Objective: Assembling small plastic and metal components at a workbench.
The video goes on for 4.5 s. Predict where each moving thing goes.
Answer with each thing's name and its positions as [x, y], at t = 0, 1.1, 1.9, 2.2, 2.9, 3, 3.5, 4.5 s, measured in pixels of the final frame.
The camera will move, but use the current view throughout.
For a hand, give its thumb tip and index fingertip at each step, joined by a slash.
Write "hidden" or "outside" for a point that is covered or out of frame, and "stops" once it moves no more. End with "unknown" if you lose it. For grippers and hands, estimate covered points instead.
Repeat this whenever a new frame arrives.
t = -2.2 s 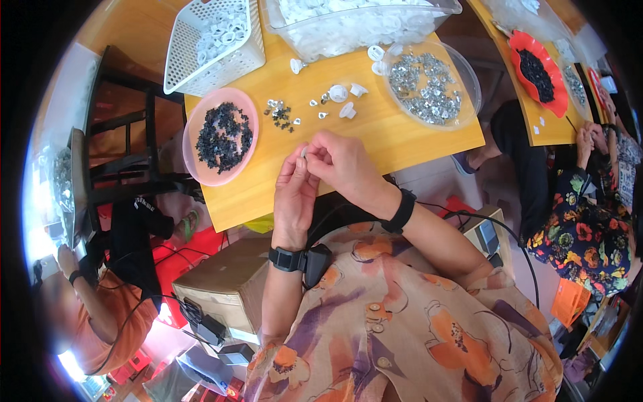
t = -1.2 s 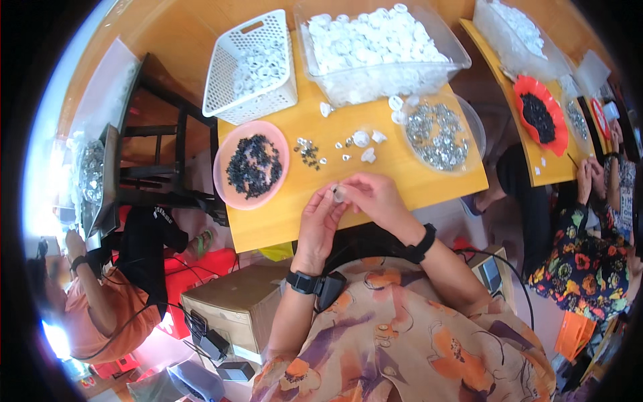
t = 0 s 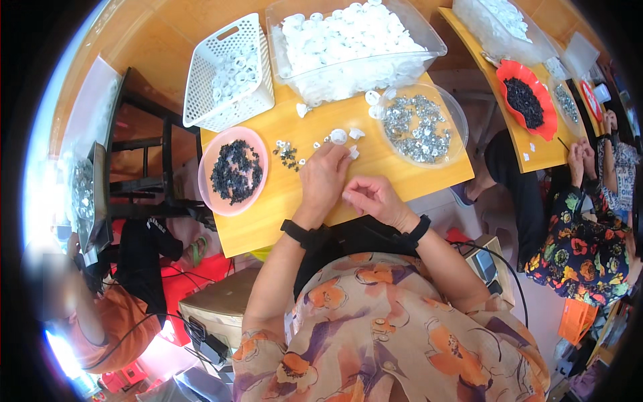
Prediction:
white round plastic cap: [353, 153] [318, 189] [301, 193] [301, 193] [315, 194] [311, 196] [305, 211] [319, 194]
small silver metal clip: [324, 156] [324, 156] [324, 156] [325, 155] [315, 180] [313, 180] [314, 199] [322, 192]
left hand: [348, 160]/[343, 154] [313, 195]/[314, 179] [297, 196]/[299, 179] [300, 197]/[300, 178] [312, 178]/[317, 177] [309, 179]/[314, 178] [307, 193]/[315, 197] [317, 196]/[324, 176]
right hand: [347, 193]/[350, 198] [327, 182]/[318, 180] [333, 141]/[335, 139] [333, 152]/[335, 150] [325, 177]/[328, 175] [325, 181]/[327, 177] [327, 193]/[325, 188] [331, 192]/[336, 189]

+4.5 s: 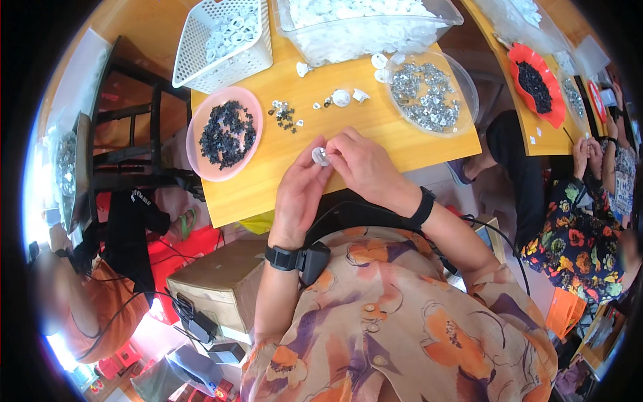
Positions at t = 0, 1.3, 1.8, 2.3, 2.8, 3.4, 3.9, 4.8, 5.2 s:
white round plastic cap: [320, 156] [324, 189] [321, 191] [312, 192] [297, 194] [292, 197] [283, 199] [296, 196] [286, 182]
left hand: [316, 159]/[324, 139] [317, 198]/[321, 172] [314, 196]/[314, 169] [306, 196]/[305, 170] [287, 199]/[292, 172] [289, 199]/[293, 171] [280, 201]/[284, 180] [290, 196]/[294, 180] [284, 183]/[287, 169]
right hand: [332, 155]/[338, 153] [344, 208]/[333, 193] [339, 216]/[333, 194] [331, 215]/[322, 196] [322, 211]/[316, 203] [307, 199]/[307, 191] [296, 203]/[298, 197] [309, 198]/[315, 196] [301, 179]/[306, 176]

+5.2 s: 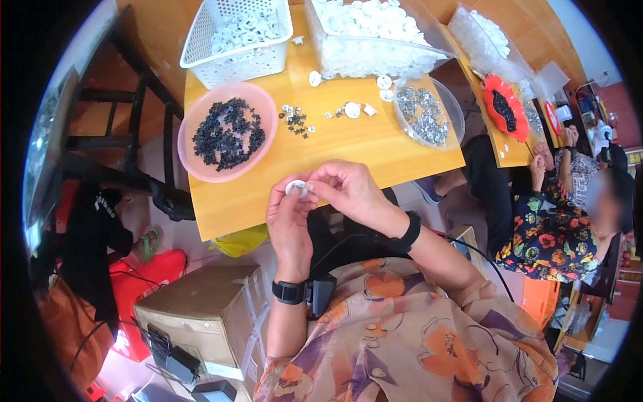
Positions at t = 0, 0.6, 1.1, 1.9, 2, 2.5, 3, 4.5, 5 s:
white round plastic cap: [296, 189] [293, 183] [305, 175] [317, 172] [319, 172] [327, 169] [332, 176] [332, 185] [343, 171]
small black plastic piece: hidden [309, 138] [323, 143] [325, 147] [324, 148] [347, 158] [348, 158] [356, 172] [349, 168]
left hand: [294, 189]/[296, 175] [293, 182]/[295, 171] [317, 168]/[314, 160] [318, 150]/[316, 149] [317, 151]/[315, 150] [336, 159]/[338, 163] [336, 160]/[344, 165] [343, 173]/[345, 176] [326, 164]/[339, 159]
right hand: [314, 186]/[317, 183] [332, 153]/[321, 139] [363, 165]/[361, 155] [362, 176]/[362, 169] [362, 175]/[363, 168] [360, 159]/[358, 153] [356, 162]/[353, 158] [364, 174]/[366, 170] [354, 171]/[355, 174]

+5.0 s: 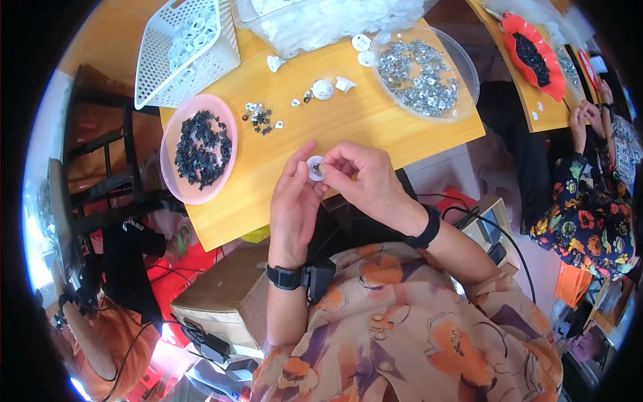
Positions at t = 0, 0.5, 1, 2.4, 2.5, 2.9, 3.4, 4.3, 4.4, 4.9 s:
white round plastic cap: [316, 168] [313, 166] [313, 164] [308, 163] [308, 162] [308, 166] [281, 137] hidden hidden hidden
white round plastic cap: [323, 89] [323, 89] [323, 89] [323, 89] [323, 89] [323, 89] [323, 89] [328, 101] [333, 121] [303, 101]
left hand: [296, 164]/[317, 150] [302, 171]/[308, 152] [305, 172]/[310, 154] [299, 170]/[298, 153] [301, 169]/[300, 152] [310, 174]/[307, 160] [249, 137]/[262, 125] [324, 111]/[321, 98] [328, 127]/[326, 111] [300, 110]/[298, 93]
right hand: [326, 169]/[330, 170] [326, 170]/[332, 166] [324, 168]/[328, 163] [319, 163]/[322, 158] [319, 161]/[321, 156] [319, 168]/[323, 167] [359, 142]/[357, 140] stops

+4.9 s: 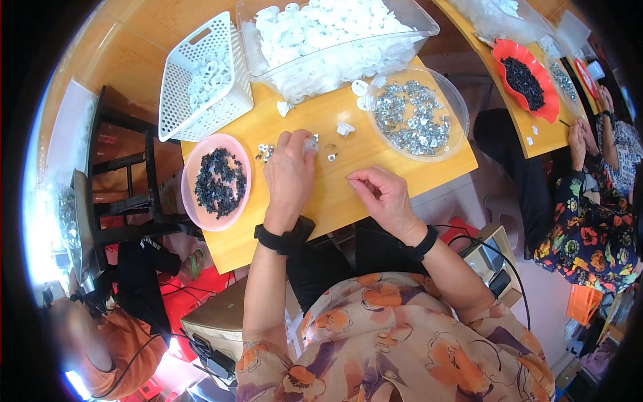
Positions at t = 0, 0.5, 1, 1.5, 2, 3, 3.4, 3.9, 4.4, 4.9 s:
white round plastic cap: [309, 145] [308, 147] [307, 149] [304, 153] [313, 192] [316, 208] [313, 206] [315, 203] [321, 207] [320, 207]
left hand: [307, 152]/[305, 137] [326, 151]/[326, 146] [310, 158]/[307, 147] [306, 157]/[301, 145] [301, 195]/[306, 177] [305, 194]/[318, 187] [302, 197]/[315, 188] [299, 202]/[310, 192] [314, 216]/[311, 192] [314, 213]/[318, 193]
right hand: [355, 185]/[355, 179] [354, 185]/[354, 180] [354, 183]/[355, 178] [354, 184]/[355, 179] [352, 186]/[351, 179] [327, 216]/[317, 199] [327, 205]/[322, 193] [330, 202]/[327, 196] [329, 205]/[331, 209] [329, 203]/[335, 213]

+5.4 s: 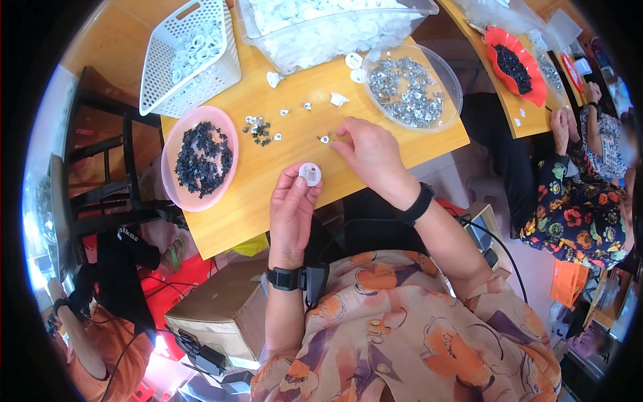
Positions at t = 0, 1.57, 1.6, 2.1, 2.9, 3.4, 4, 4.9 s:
white round plastic cap: [309, 174] [306, 183] [305, 184] [305, 189] [311, 187] [311, 180] [318, 177] [316, 177]
small silver metal clip: [325, 139] [319, 160] [319, 160] [329, 175] [332, 189] hidden hidden hidden
left hand: [297, 179]/[303, 163] [317, 172]/[317, 169] [317, 172]/[317, 169] [321, 182]/[320, 183] [321, 188]/[320, 186] [294, 169]/[317, 158] [300, 173]/[320, 157] [299, 173]/[314, 160]
right hand: [338, 144]/[344, 138] [331, 169]/[336, 166] [331, 170]/[336, 167] [343, 173]/[346, 169] [340, 186]/[341, 182] [334, 173]/[338, 169] [334, 177]/[337, 175] [331, 184]/[329, 180]

